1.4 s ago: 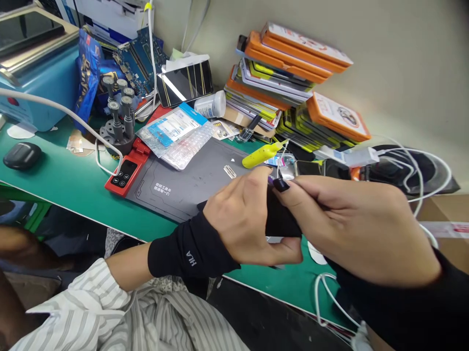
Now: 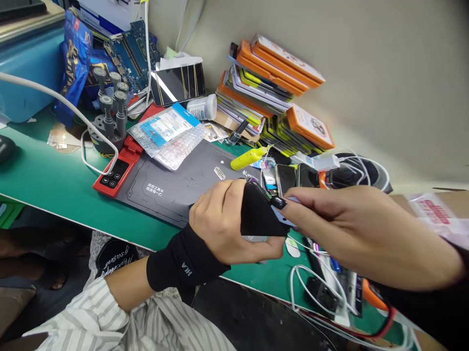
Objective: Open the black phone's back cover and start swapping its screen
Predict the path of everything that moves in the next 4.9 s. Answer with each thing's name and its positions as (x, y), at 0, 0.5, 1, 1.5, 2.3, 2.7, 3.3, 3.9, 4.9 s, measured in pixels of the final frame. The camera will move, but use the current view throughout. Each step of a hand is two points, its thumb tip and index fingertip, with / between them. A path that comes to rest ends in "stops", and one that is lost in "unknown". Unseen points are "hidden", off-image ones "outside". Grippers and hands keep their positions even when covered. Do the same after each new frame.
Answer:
black phone body: (258, 212) (262, 210) (263, 211) (263, 209) (266, 210) (264, 211) (257, 213) (223, 181) (235, 186)
black phone back cover: hidden hidden hidden hidden hidden hidden hidden (217, 180) (229, 182)
thin pry card: (284, 212) (270, 194) (269, 189) (266, 187) (269, 187) hidden hidden hidden hidden
left hand: (275, 232)/(245, 184) (283, 232)/(247, 183) (285, 232)/(247, 184) (284, 230)/(247, 184) (284, 228)/(250, 182) (283, 230)/(248, 182) (265, 233)/(245, 179) (254, 138)/(225, 153) (257, 176)/(230, 171)
right hand: (284, 202)/(318, 227) (277, 181)/(295, 210) (280, 175)/(297, 205) (274, 173)/(289, 201) (274, 174)/(289, 201) (263, 178)/(285, 202) (242, 204)/(242, 205) (237, 187)/(231, 170) (243, 189)/(231, 176)

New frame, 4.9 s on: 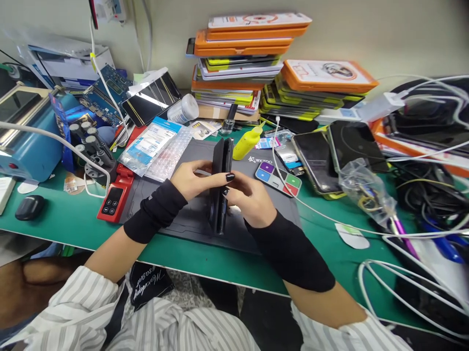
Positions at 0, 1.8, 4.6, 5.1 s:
black phone body: (224, 187) (237, 184) hidden (264, 189)
left hand: (235, 175)/(222, 170) (220, 166)/(221, 163) unknown
right hand: (226, 191)/(220, 177) (245, 185)/(242, 191) unknown

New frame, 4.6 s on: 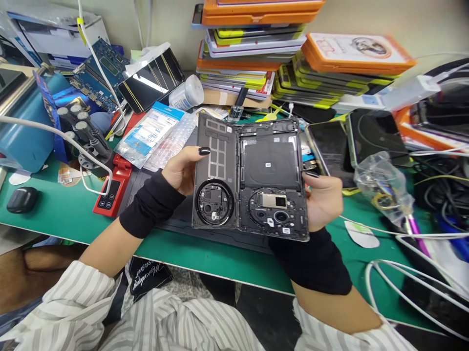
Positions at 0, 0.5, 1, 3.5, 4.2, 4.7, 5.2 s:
black phone body: hidden (273, 183) (272, 180) (267, 210) (284, 232) (255, 219) (257, 216)
black phone back cover: hidden hidden (214, 168) hidden (216, 239) (208, 225) (213, 228)

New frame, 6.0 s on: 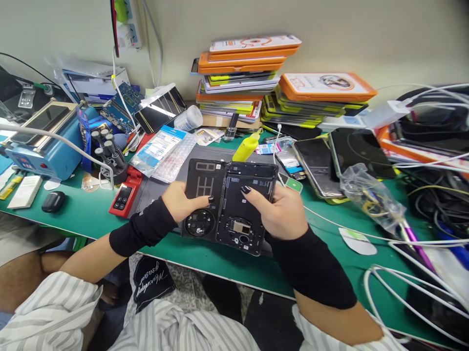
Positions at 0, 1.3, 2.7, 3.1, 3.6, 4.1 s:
black phone back cover: (203, 199) (205, 197) (206, 199) (207, 200) (210, 206) (202, 197)
left hand: (217, 199)/(208, 193) (220, 193)/(214, 188) (221, 191)/(220, 186) (222, 192)/(223, 189) (219, 195)/(230, 197) (216, 192)/(213, 186)

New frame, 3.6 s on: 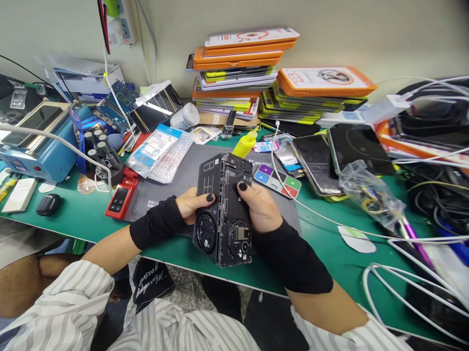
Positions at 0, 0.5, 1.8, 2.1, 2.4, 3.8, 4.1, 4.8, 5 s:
black phone body: (236, 210) (240, 203) (245, 200) (212, 201) (206, 199) (205, 210) (207, 219) (208, 217) (209, 214)
black phone back cover: (207, 207) (199, 198) (185, 158) (193, 159) stops
left hand: (215, 197)/(228, 198) (212, 194)/(210, 187) (190, 153)/(185, 142) (179, 136)/(177, 144) (194, 221)/(191, 183) (184, 222)/(190, 195) (186, 233)/(194, 204) (193, 232)/(197, 202) (194, 228)/(198, 199)
right hand: (236, 183)/(227, 188) (236, 183)/(232, 182) (250, 174)/(244, 174) (225, 191)/(222, 189) (217, 197)/(212, 192) (242, 221)/(239, 216) unknown

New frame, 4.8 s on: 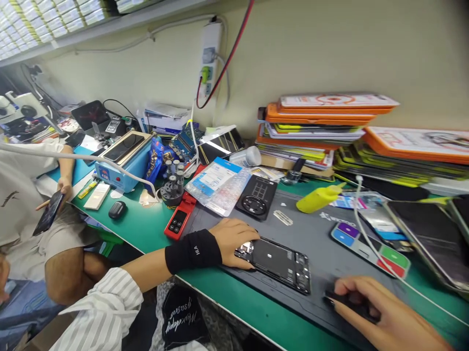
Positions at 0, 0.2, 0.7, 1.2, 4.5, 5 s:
black phone body: (273, 261) (275, 257) (272, 249) stops
bubble-wrap pouch with blue label: (218, 185) (218, 185) (218, 185) (223, 179) (228, 176) (228, 176)
left hand: (259, 273)/(259, 240) (259, 269)/(261, 236) (247, 217)/(239, 201) (207, 173)/(201, 169) (180, 110)/(171, 105) unknown

